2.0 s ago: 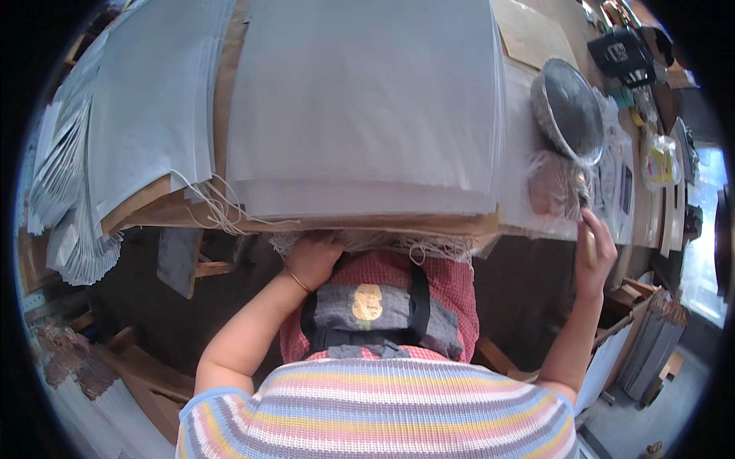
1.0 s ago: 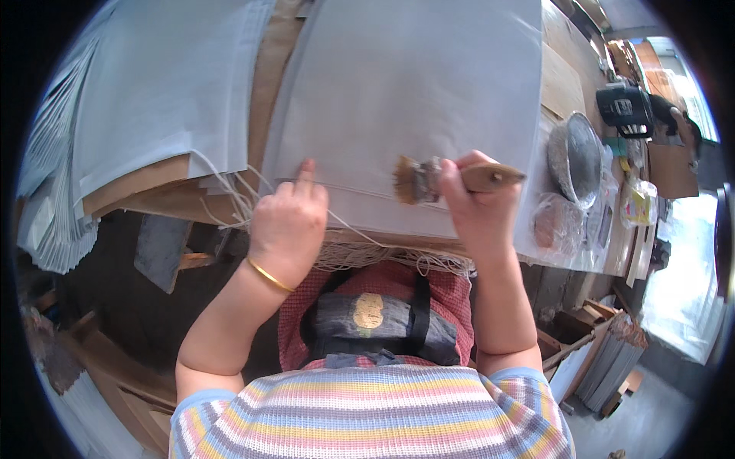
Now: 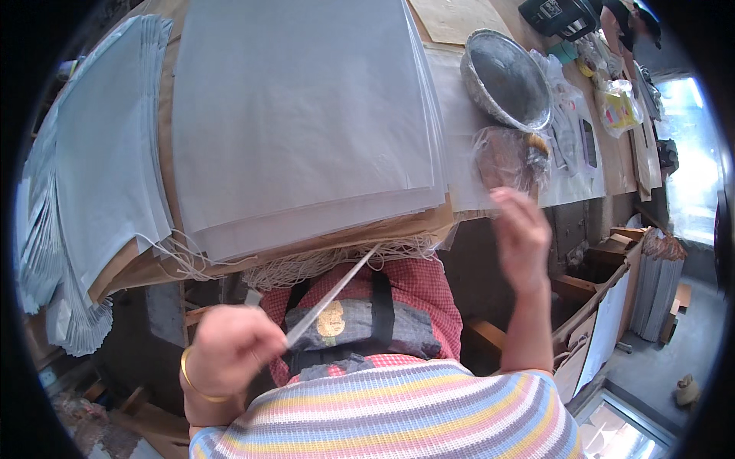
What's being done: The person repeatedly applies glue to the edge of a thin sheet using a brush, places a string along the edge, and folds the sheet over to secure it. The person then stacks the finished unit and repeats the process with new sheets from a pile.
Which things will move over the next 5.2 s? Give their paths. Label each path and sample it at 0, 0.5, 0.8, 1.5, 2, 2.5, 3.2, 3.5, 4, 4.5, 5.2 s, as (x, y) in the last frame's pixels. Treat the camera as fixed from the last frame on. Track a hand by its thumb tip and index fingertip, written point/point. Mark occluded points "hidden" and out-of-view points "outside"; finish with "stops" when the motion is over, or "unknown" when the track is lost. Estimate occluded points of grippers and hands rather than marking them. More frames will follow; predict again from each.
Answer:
wooden-handled glue brush: (536, 174) (536, 174) (536, 174) (536, 174) (536, 174) (536, 174) (536, 174) (536, 174) (536, 174) (540, 183) (542, 94)
white paper bag sheet: (301, 103) (301, 103) (301, 103) (293, 101) (293, 98) (295, 99) (290, 73) (189, 90) (110, 163) (110, 140) (110, 140)
white string: (333, 294) (302, 195) (302, 178) (303, 183) hidden hidden hidden hidden hidden hidden hidden
left hand: (279, 336)/(272, 336) (154, 229)/(154, 231) (187, 209)/(183, 208) (231, 230)/(232, 201) (220, 201)/(218, 202) (282, 227)/(256, 170) (217, 214)/(200, 208) (138, 256)/(146, 266) (115, 244)/(96, 242) (280, 220)/(282, 192) (311, 240)/(327, 198)
right hand: (494, 226)/(485, 202) (458, 190)/(451, 180) (422, 164)/(426, 159) (402, 185)/(401, 175) (398, 165)/(406, 164) (311, 218)/(317, 158) (465, 179)/(458, 149) (347, 163)/(339, 135) (204, 259)/(188, 221) (553, 208)/(541, 176) (529, 85)/(533, 96)

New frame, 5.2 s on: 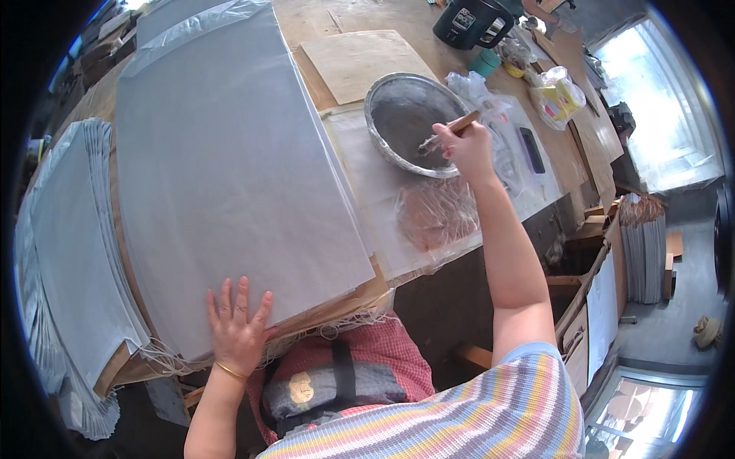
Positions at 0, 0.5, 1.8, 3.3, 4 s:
wooden-handled glue brush: (450, 130) (473, 123) (289, 285) (459, 228) (459, 228)
left hand: (266, 327)/(267, 292) (275, 361)/(276, 351) (218, 352)/(216, 349) (173, 324)/(171, 325) (191, 337)/(188, 320)
right hand: (438, 121)/(447, 129) (466, 104)/(473, 117) (300, 272)/(303, 273) (359, 244)/(360, 237) (346, 269)/(360, 262)

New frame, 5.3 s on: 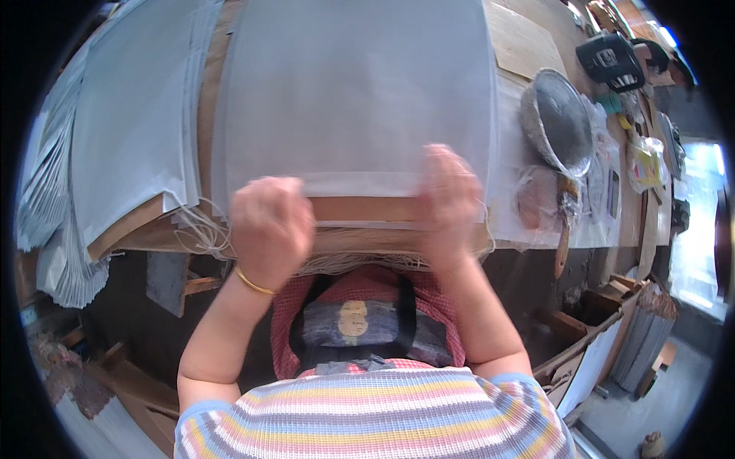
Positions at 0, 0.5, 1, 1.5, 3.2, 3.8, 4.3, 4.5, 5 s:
wooden-handled glue brush: (565, 225) (565, 225) (565, 225) (565, 225) (605, 149) (321, 215) (393, 195) (472, 196) (578, 216)
white paper bag sheet: (356, 101) (373, 80) (332, 43) (119, 109) (136, 108) stops
white string: hidden hidden hidden hidden (355, 271) (310, 248) (312, 246) (309, 247) (303, 248)
left hand: (306, 209)/(288, 177) (255, 190)/(237, 157) (230, 209)/(226, 220) (81, 233)/(86, 236) (310, 284)/(315, 279) (277, 253)/(274, 252) (281, 246)/(279, 245) (275, 247)/(275, 246) (272, 249)/(266, 253)
right hand: (399, 199)/(415, 154) (468, 192)/(494, 172) (471, 196)/(471, 175) (196, 191)/(193, 161) (605, 130)/(600, 152) (321, 222)/(314, 209) (380, 192)/(384, 191) (462, 191)/(467, 197) (577, 223)/(583, 206)

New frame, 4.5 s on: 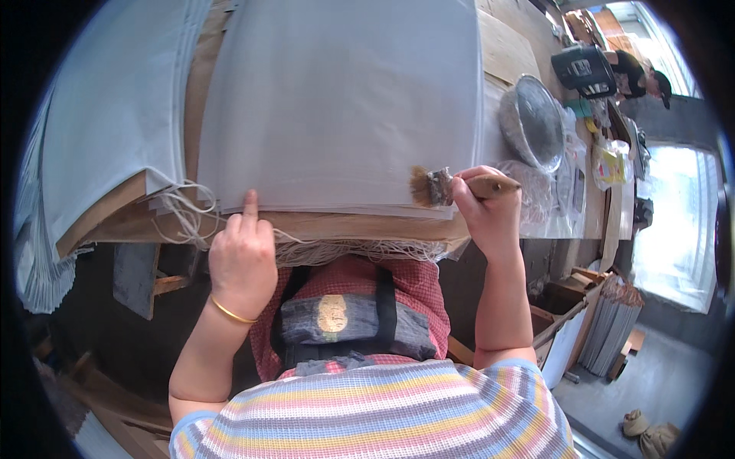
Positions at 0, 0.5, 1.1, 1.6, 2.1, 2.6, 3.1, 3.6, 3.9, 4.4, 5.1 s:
wooden-handled glue brush: (463, 186) (552, 208) (546, 216) stops
white paper bag sheet: (350, 101) (350, 101) (350, 101) (350, 101) (350, 101) (350, 101) (346, 90) (346, 89) (349, 89) (357, 68) (356, 46)
white string: (293, 239) (288, 239) (363, 275) (371, 193) (354, 179) (359, 178) (355, 178) hidden hidden hidden hidden
left hand: (258, 239)/(257, 238) (257, 240)/(251, 244) (173, 279)/(174, 278) (132, 200)/(135, 194) (203, 195)/(195, 192) (246, 206)/(262, 182) (266, 214)/(264, 181) (251, 170)/(241, 169) (325, 212)/(310, 157) (250, 183)/(229, 141) (259, 188)/(213, 153)
right hand: (452, 181)/(456, 188) (549, 214)/(556, 199) (468, 269)/(466, 258) (516, 210)/(518, 205) (449, 197)/(461, 196) (451, 201)/(467, 199) (441, 190)/(445, 185) (433, 168)/(440, 165) (369, 194)/(388, 146) (448, 179)/(469, 167) (489, 184)/(488, 166)

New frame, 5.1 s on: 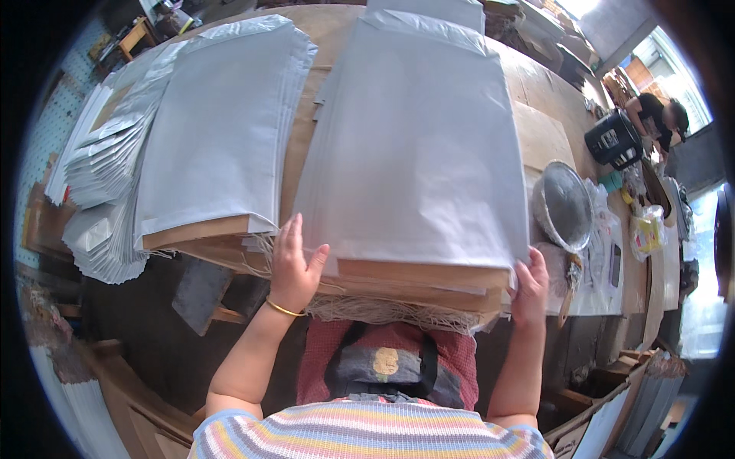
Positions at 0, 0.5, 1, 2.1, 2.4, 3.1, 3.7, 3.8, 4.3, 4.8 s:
wooden-handled glue brush: (570, 289) (570, 289) (570, 289) (568, 303) (446, 266) (495, 248) (569, 288) stops
white paper bag sheet: (416, 149) (411, 155) (212, 120) (224, 129) stops
white string: hidden hidden hidden (375, 316) (363, 305) (359, 296) (411, 337) (425, 351) (419, 265) (417, 250)
left hand: (336, 250)/(304, 216) (330, 266)/(314, 271) (134, 220)/(139, 230) (353, 323)/(356, 319) (338, 314)/(337, 307) (338, 284)/(333, 283) (372, 365)/(368, 368) (382, 398)/(377, 397) (261, 244)/(265, 242) (315, 243)/(315, 235)
right hand: (518, 263)/(518, 249) (499, 280)/(493, 269) (289, 198)/(285, 190) (569, 311)/(581, 302) (439, 257)/(441, 259) (493, 237)/(497, 245) (539, 317)/(537, 298) (470, 339)/(466, 321) (520, 283)/(517, 275) (492, 271)/(500, 265)

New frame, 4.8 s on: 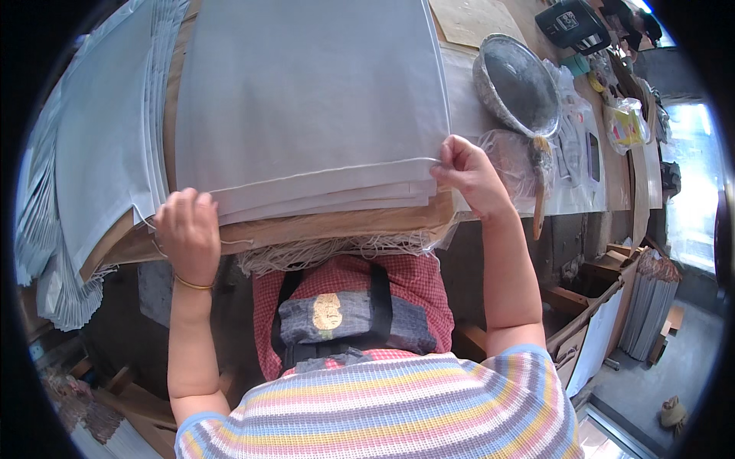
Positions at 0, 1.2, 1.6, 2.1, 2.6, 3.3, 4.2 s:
wooden-handled glue brush: (541, 187) (541, 187) (541, 187) (541, 187) (541, 187) (540, 184) (562, 109)
white paper bag sheet: (312, 94) (306, 96) (307, 87) (299, 56) (98, 138) (102, 124) (102, 124)
left hand: (208, 202)/(203, 195) (228, 181)/(216, 180) (285, 218)/(241, 161) (226, 201)/(198, 198) (75, 266)/(79, 271) (253, 219)/(248, 205) (294, 229)/(281, 174)
right hand: (432, 173)/(442, 163) (406, 145)/(417, 137) (364, 185)/(406, 130) (473, 174)/(464, 142) (207, 156)/(204, 133) (547, 209)/(540, 177) (555, 95)/(557, 111)

